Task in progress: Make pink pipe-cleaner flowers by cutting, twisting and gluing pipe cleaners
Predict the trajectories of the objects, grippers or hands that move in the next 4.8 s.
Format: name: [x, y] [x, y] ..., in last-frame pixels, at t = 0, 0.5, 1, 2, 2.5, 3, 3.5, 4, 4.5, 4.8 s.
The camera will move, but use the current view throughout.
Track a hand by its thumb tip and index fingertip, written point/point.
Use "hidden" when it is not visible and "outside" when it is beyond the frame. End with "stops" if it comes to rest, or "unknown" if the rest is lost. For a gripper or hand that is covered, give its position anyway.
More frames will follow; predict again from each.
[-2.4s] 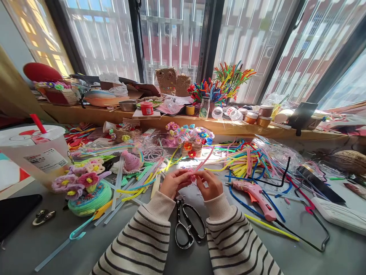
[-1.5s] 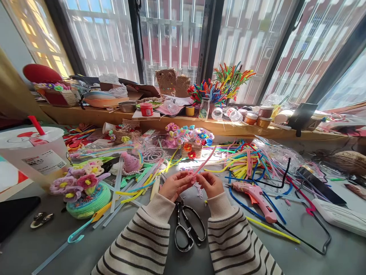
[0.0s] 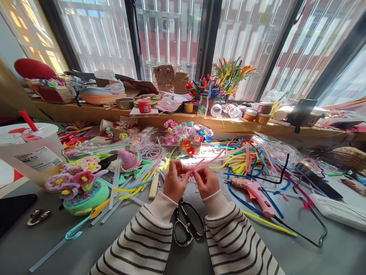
left hand: [193, 173]/[182, 168] [196, 180]/[194, 177] [189, 170]/[176, 166] [193, 173]/[193, 172] [194, 171]/[194, 170] [195, 171]/[195, 170] [193, 170]/[193, 172] [191, 171]/[195, 171] [198, 175]/[197, 178] [197, 175]/[196, 178]
right hand: [196, 173]/[195, 176] [198, 172]/[202, 179] [196, 174]/[193, 170] [196, 173]/[194, 173] [197, 170]/[197, 172] [198, 171]/[197, 170] [197, 171]/[195, 174] [196, 169]/[195, 172] [198, 172]/[198, 177] [198, 172]/[196, 175]

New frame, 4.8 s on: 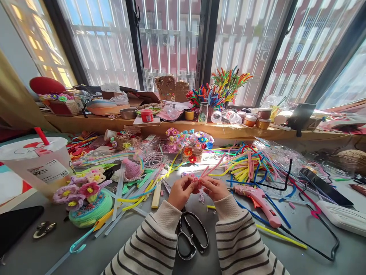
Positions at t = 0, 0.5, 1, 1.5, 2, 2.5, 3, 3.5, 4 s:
left hand: [199, 183]/[198, 186] [199, 182]/[196, 184] [197, 181]/[195, 184] [200, 184]/[199, 186] [190, 175]/[189, 172] [185, 172]/[187, 171] [188, 174]/[190, 174] [188, 175]/[189, 175] [194, 180]/[193, 174]
right hand: [201, 180]/[199, 183] [200, 179]/[198, 179] [201, 179]/[199, 180] [202, 180]/[200, 175] [208, 175]/[206, 174] [226, 169]/[215, 175] [196, 184]/[195, 185] [196, 187]/[196, 185] [198, 183]/[198, 182]

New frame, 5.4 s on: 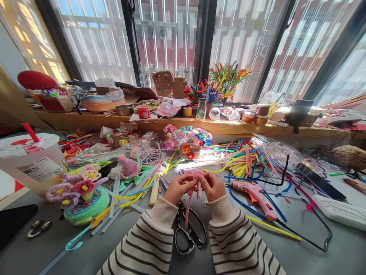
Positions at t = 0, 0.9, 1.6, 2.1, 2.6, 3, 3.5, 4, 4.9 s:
left hand: [199, 182]/[199, 178] [195, 178]/[195, 177] [190, 174]/[192, 170] [191, 175]/[193, 173] [190, 174]/[192, 170] [194, 177]/[195, 174] [194, 177]/[191, 177] [193, 177]/[192, 177] [188, 172]/[188, 169]

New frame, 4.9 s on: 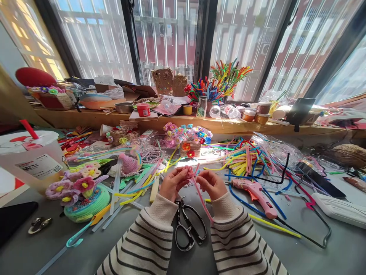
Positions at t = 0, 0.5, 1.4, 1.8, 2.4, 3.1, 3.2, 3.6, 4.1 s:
pink pipe-cleaner flower: [190, 173] [185, 171] [191, 174] [192, 174] [194, 175] [197, 178] [197, 178] [199, 176] [194, 175]
left hand: [188, 171]/[188, 167] [183, 169]/[183, 167] [193, 174]/[192, 173] [193, 174]/[189, 173] [195, 176]/[191, 173] [198, 180]/[194, 175] [198, 180]/[195, 176] [197, 178]/[193, 173] [195, 176]/[189, 174]
right hand: [198, 179]/[198, 179] [201, 178]/[199, 181] [210, 170]/[210, 167] [203, 174]/[204, 169] [201, 174]/[201, 175] [200, 176]/[197, 174] [199, 176]/[197, 175] [200, 175]/[200, 174] [201, 176]/[201, 174]

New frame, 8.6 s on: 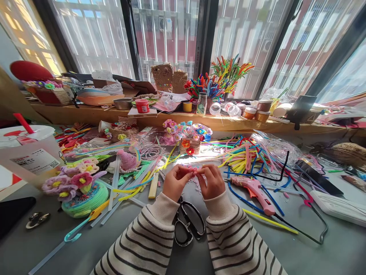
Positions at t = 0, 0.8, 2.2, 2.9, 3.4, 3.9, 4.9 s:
left hand: [195, 173]/[191, 172] [194, 171]/[191, 169] [195, 176]/[199, 175] [196, 175]/[195, 171] [195, 173]/[192, 169] [197, 176]/[195, 170] [197, 178]/[195, 175]

